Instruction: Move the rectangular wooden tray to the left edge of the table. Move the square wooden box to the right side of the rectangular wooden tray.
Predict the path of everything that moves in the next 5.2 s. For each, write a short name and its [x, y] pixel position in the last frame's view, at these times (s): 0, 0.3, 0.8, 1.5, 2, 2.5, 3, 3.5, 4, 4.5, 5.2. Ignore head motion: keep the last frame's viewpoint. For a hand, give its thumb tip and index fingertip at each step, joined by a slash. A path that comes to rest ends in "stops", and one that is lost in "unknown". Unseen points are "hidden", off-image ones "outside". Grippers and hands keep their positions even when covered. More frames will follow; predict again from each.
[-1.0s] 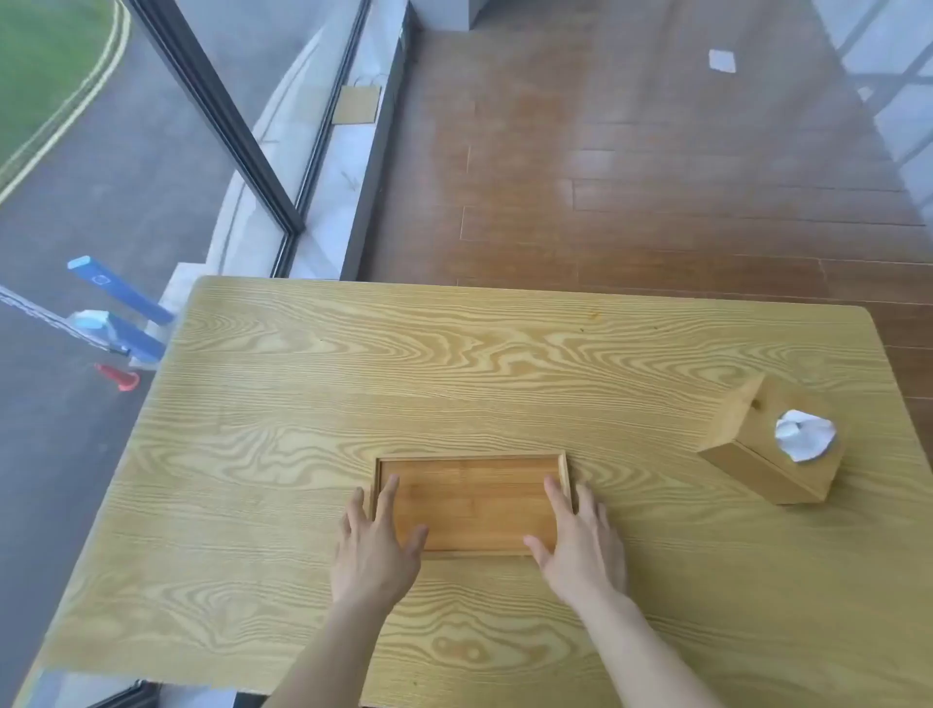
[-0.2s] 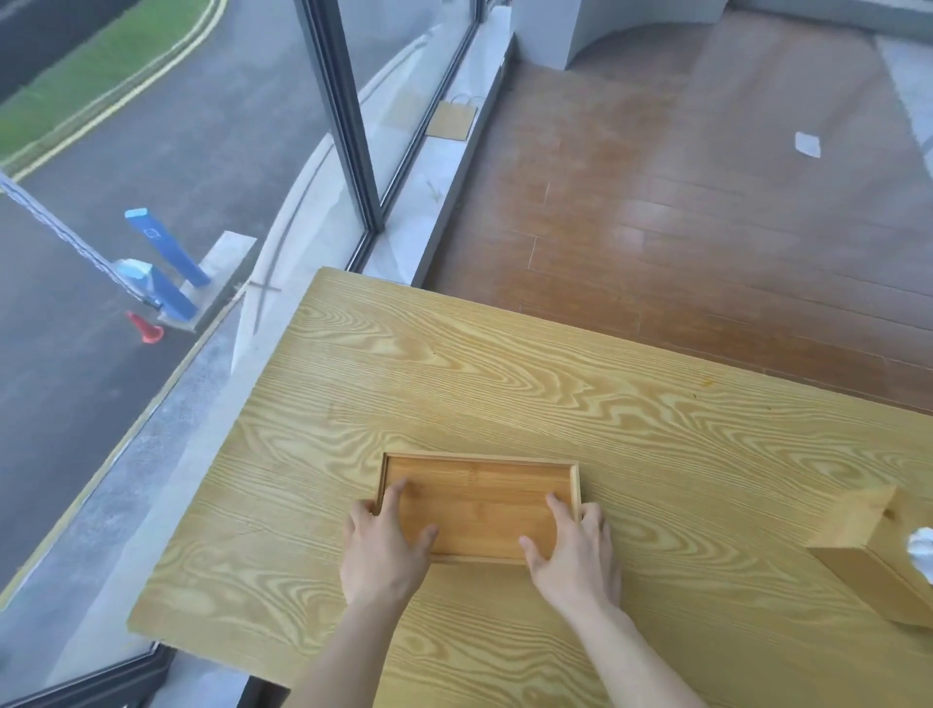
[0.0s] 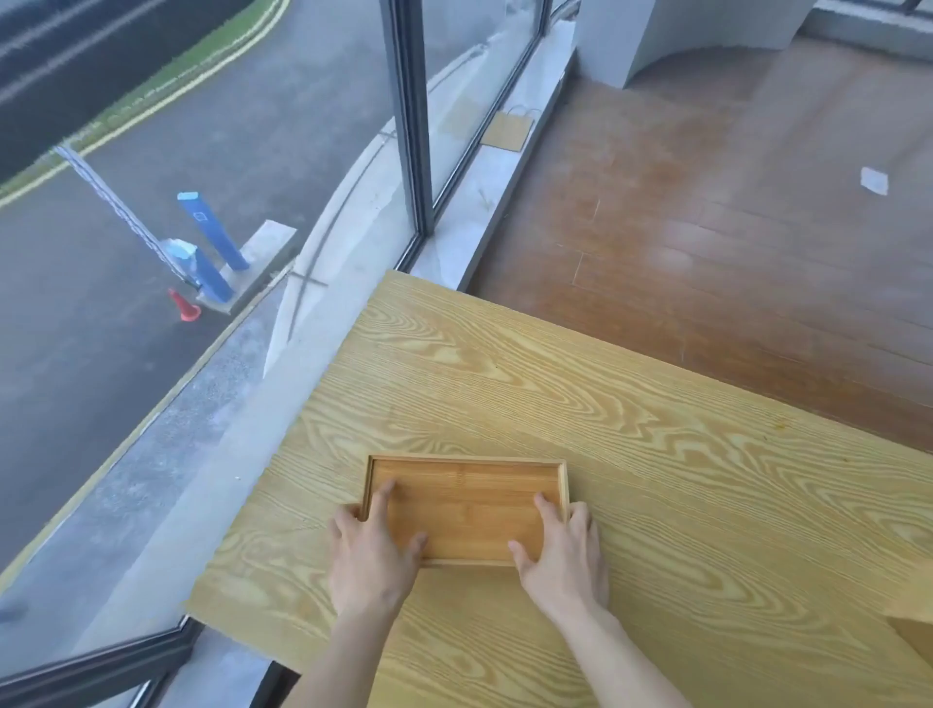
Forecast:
rectangular wooden tray: [465, 509] [393, 493] [347, 469] [341, 464] [338, 450] [340, 445] [332, 447] [343, 430] stops
left hand: [424, 527]/[389, 477] [350, 525]/[304, 485] [322, 537]/[274, 506] [359, 511]/[320, 463] [346, 495]/[318, 451] [347, 490]/[317, 445] [348, 482]/[312, 437] [370, 454]/[319, 391] [523, 461]/[475, 369] [847, 543]/[797, 427] outside
right hand: [511, 537]/[543, 488] [426, 495]/[455, 446] [345, 423]/[365, 383] [359, 501]/[351, 440] [351, 474]/[346, 429] [350, 469]/[347, 427] [339, 464]/[348, 408] [387, 436]/[426, 363] [566, 455]/[627, 386] [924, 565]/outside outside

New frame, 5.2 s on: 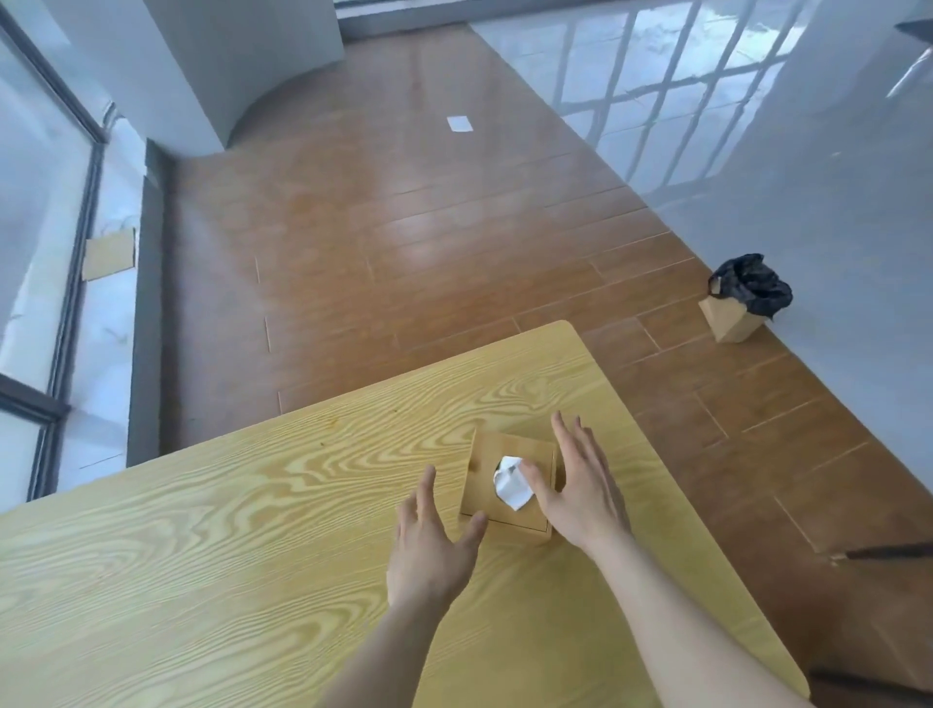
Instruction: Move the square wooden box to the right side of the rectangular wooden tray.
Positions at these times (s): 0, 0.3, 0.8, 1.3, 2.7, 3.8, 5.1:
square wooden tissue box: [510, 486] [503, 490] [475, 499] [403, 507] outside outside outside
left hand: [482, 510]/[426, 462] [487, 514]/[437, 510] [443, 502]/[435, 490] [357, 519]/[351, 503] outside outside outside
right hand: [522, 461]/[557, 409] [532, 440]/[533, 438] [500, 502]/[511, 479] [416, 512]/[430, 482] outside outside outside

